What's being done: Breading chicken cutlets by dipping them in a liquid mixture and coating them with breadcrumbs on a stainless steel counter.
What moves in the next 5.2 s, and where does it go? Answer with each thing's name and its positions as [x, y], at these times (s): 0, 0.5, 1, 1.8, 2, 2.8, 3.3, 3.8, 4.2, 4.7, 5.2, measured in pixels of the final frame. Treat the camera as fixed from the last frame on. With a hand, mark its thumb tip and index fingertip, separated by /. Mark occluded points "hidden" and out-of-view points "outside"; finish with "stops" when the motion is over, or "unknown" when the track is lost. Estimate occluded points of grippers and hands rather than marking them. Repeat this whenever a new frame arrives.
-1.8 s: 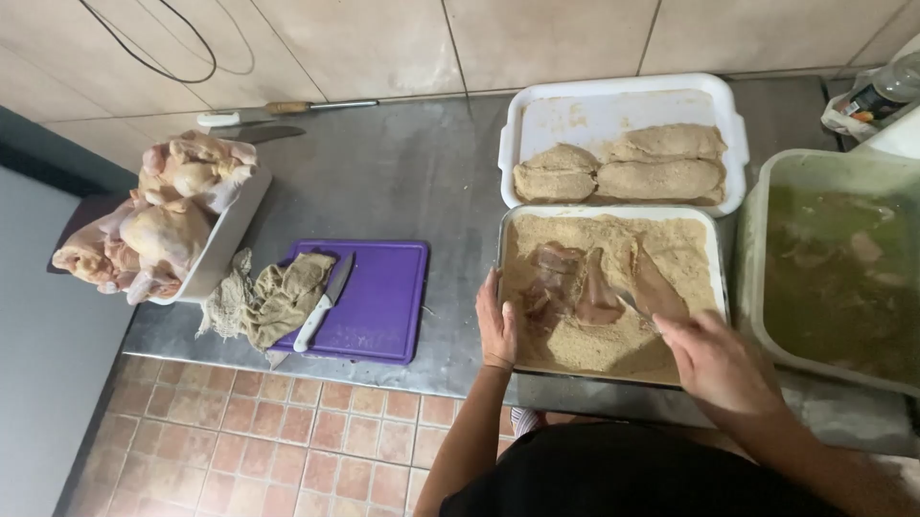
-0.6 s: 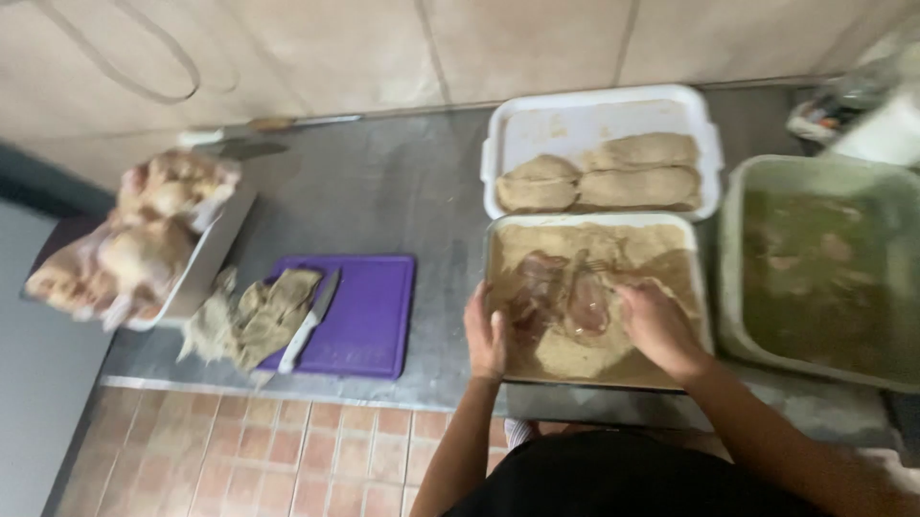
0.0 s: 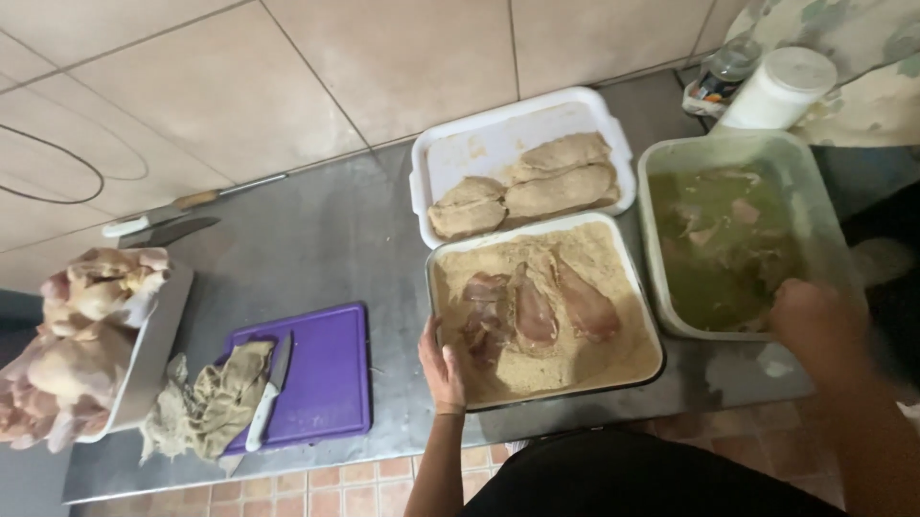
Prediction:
metal fork: [665, 300] [792, 317] stops
long tapered chicken cutlet: [584, 300] [584, 300] [584, 300] [584, 300] [586, 302] [551, 298] stops
left hand: [445, 348]/[433, 318] [447, 343]/[433, 314] [447, 344]/[434, 312] [446, 345]/[432, 314] [445, 346]/[432, 314] [448, 343]/[432, 313] [453, 337]/[439, 308] [588, 253]/[596, 227] [601, 277]/[614, 237] [613, 326]/[611, 267] [488, 311]/[471, 277]
right hand: [790, 305]/[785, 319] [581, 373]/[562, 358] [556, 383]/[551, 368] [554, 272]/[573, 267] [557, 286]/[566, 269] [565, 348]/[573, 278] [555, 295]/[541, 279] [611, 331]/[591, 315] [623, 343]/[605, 332] [621, 333]/[603, 324] [543, 253]/[566, 239]

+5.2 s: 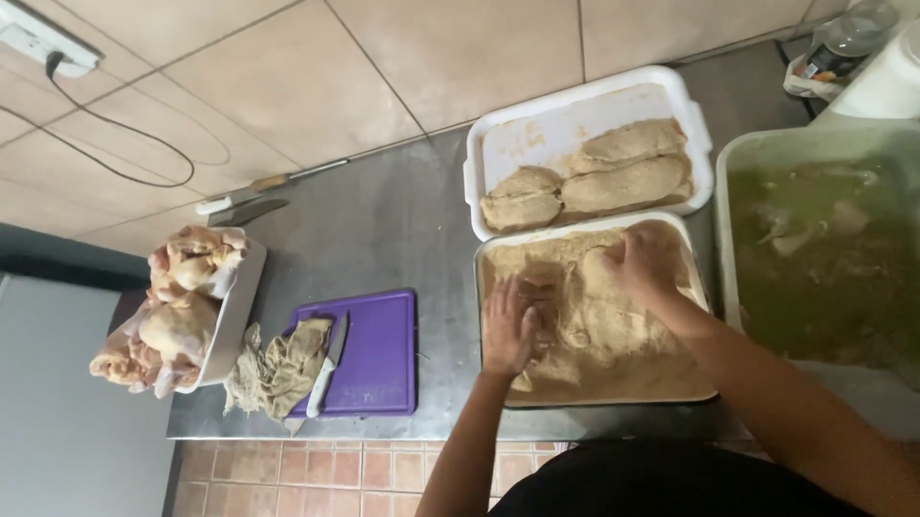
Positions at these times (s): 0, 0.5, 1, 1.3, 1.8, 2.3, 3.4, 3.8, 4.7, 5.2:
left hand: [533, 314]/[518, 278] [523, 339]/[504, 302] [523, 338]/[504, 301] [521, 336]/[504, 300] [643, 281]/[643, 242] [659, 289]/[661, 238] [664, 343]/[660, 288] [512, 329]/[502, 294] [503, 335]/[500, 301] [506, 335]/[502, 301]
right hand: [598, 255]/[625, 240] [618, 294]/[619, 256] [624, 332]/[617, 290] [598, 337]/[597, 331] [647, 336]/[631, 312] [672, 370]/[654, 350] [662, 346]/[664, 337] [591, 282]/[619, 265] [607, 376]/[611, 311] [612, 334]/[590, 325]

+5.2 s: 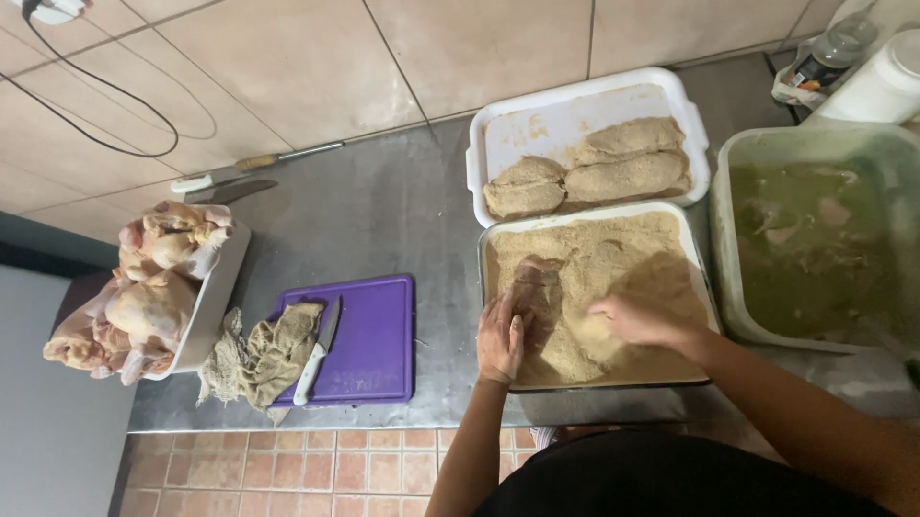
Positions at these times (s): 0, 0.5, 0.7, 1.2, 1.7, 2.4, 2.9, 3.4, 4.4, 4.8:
left hand: [517, 320]/[512, 286] [618, 274]/[618, 240] [656, 249]/[671, 224] [648, 274]/[675, 233] [663, 310]/[673, 251] [662, 306]/[662, 262] [550, 259]/[609, 240] [517, 315]/[500, 283] [519, 321]/[498, 287] [532, 309]/[519, 274]
right hand: [614, 324]/[592, 315] [647, 308]/[635, 285] [675, 347]/[654, 329] [670, 354]/[655, 340] [666, 344]/[652, 336] [668, 333]/[663, 322] [593, 272]/[579, 252] [588, 286]/[606, 258] [628, 281]/[637, 278] [591, 271]/[583, 252]

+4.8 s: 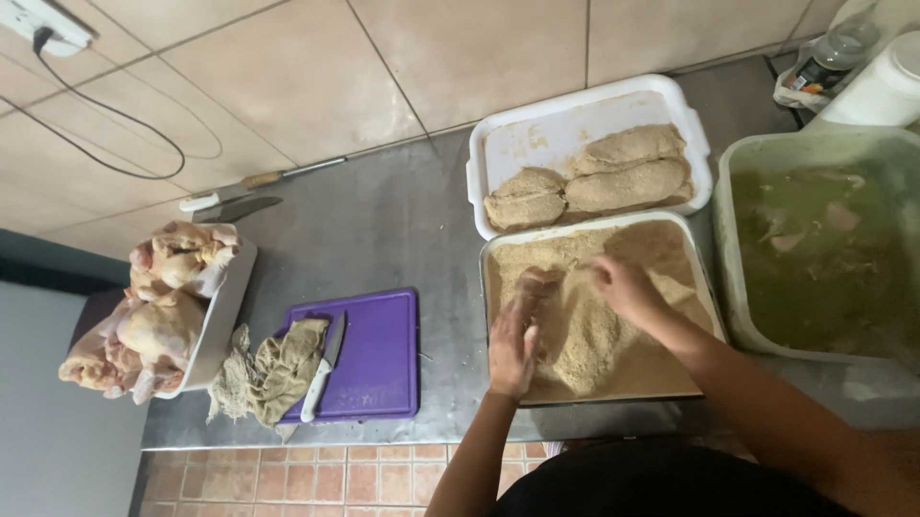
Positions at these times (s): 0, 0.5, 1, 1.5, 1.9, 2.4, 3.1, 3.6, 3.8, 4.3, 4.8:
long tapered chicken cutlet: [586, 316] [586, 316] [586, 316] [586, 316] [586, 316] [586, 316] [618, 286] [640, 294] stops
left hand: [535, 325]/[522, 289] [646, 274]/[654, 236] [644, 293]/[660, 242] [648, 316]/[642, 266] [652, 349]/[647, 283] [545, 317]/[528, 284] [504, 328]/[482, 298] [504, 326]/[484, 298] [505, 326]/[485, 297] [582, 307]/[572, 270] [676, 285]/[671, 238]
right hand: [595, 283]/[586, 265] [670, 372]/[660, 344] [685, 369]/[670, 347] [685, 374]/[668, 353] [680, 366]/[663, 343] [617, 273]/[636, 263] [633, 277]/[631, 258] [565, 403]/[535, 393] [584, 395]/[566, 375] [643, 358]/[620, 341] [674, 368]/[657, 360]

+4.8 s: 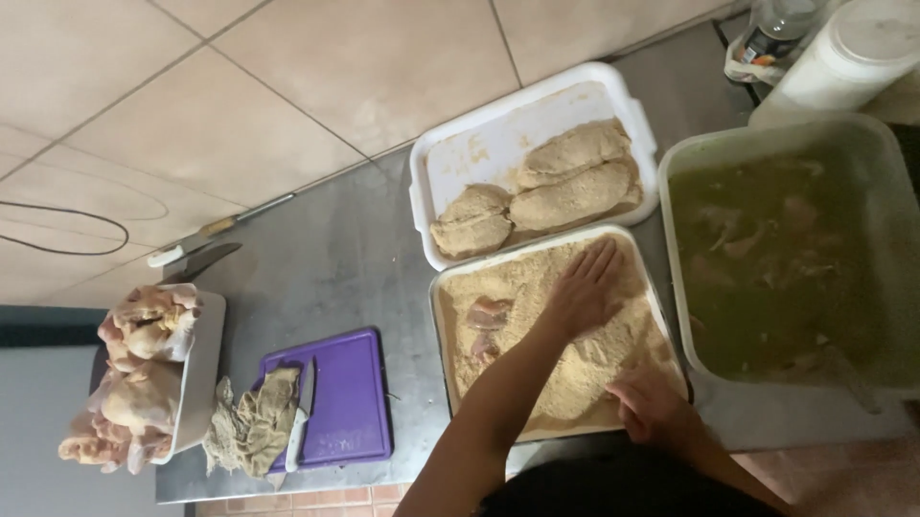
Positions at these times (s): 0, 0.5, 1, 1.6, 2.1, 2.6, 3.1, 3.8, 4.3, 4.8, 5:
long tapered chicken cutlet: [595, 312] [595, 312] [595, 312] [595, 312] [596, 333] [559, 260] [545, 184] [572, 190] stops
shorter pink chicken cutlet: [538, 351] [538, 351] [538, 351] [538, 351] [538, 351] [538, 351] [538, 351] [538, 351] [536, 328] [549, 338] [549, 338]
left hand: [629, 300]/[620, 249] [650, 329]/[636, 277] [647, 342]/[660, 313] [496, 354]/[471, 321] [465, 374]/[445, 340] [468, 371]/[448, 339] stops
right hand: [628, 397]/[611, 387] [635, 390]/[624, 382] [640, 382]/[627, 381] [582, 250]/[599, 232] [587, 327]/[588, 313] [549, 251]/[554, 245] [557, 160]/[559, 157] [538, 295]/[543, 266] [543, 338]/[550, 325] [552, 392]/[532, 357] [561, 395]/[566, 321]

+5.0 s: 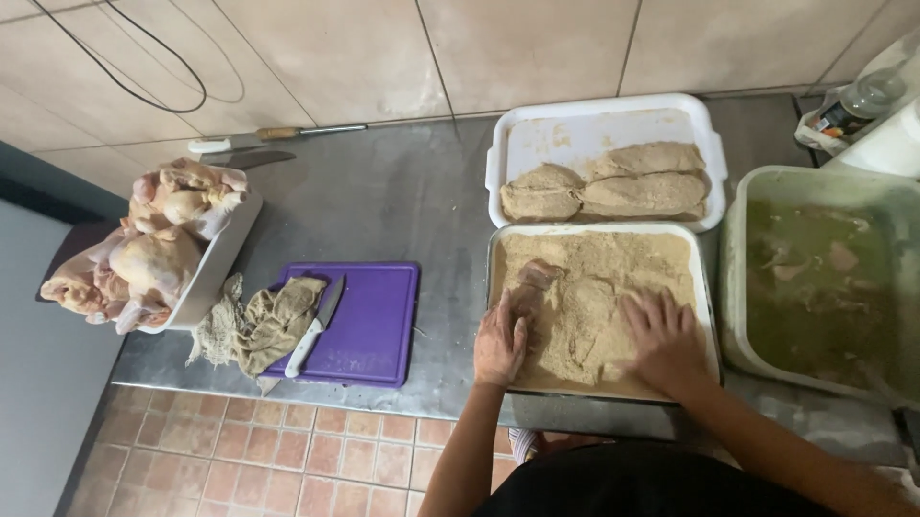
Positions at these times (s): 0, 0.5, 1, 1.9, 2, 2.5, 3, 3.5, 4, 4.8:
left hand: [523, 321]/[506, 289] [523, 321]/[511, 289] [639, 287]/[634, 253] [653, 345]/[639, 289] [652, 341]/[641, 286] [530, 319]/[519, 289] [507, 316]/[504, 286] [509, 315]/[506, 288] [633, 300]/[632, 264] [653, 324]/[648, 278]
right hand: [599, 363]/[624, 296] [594, 314]/[578, 295] [664, 372]/[649, 355] [665, 374]/[651, 359] [661, 369]/[649, 352] [568, 320]/[586, 309] [588, 341]/[579, 314] [605, 314]/[612, 301] [635, 322]/[629, 306] [661, 379]/[649, 359]

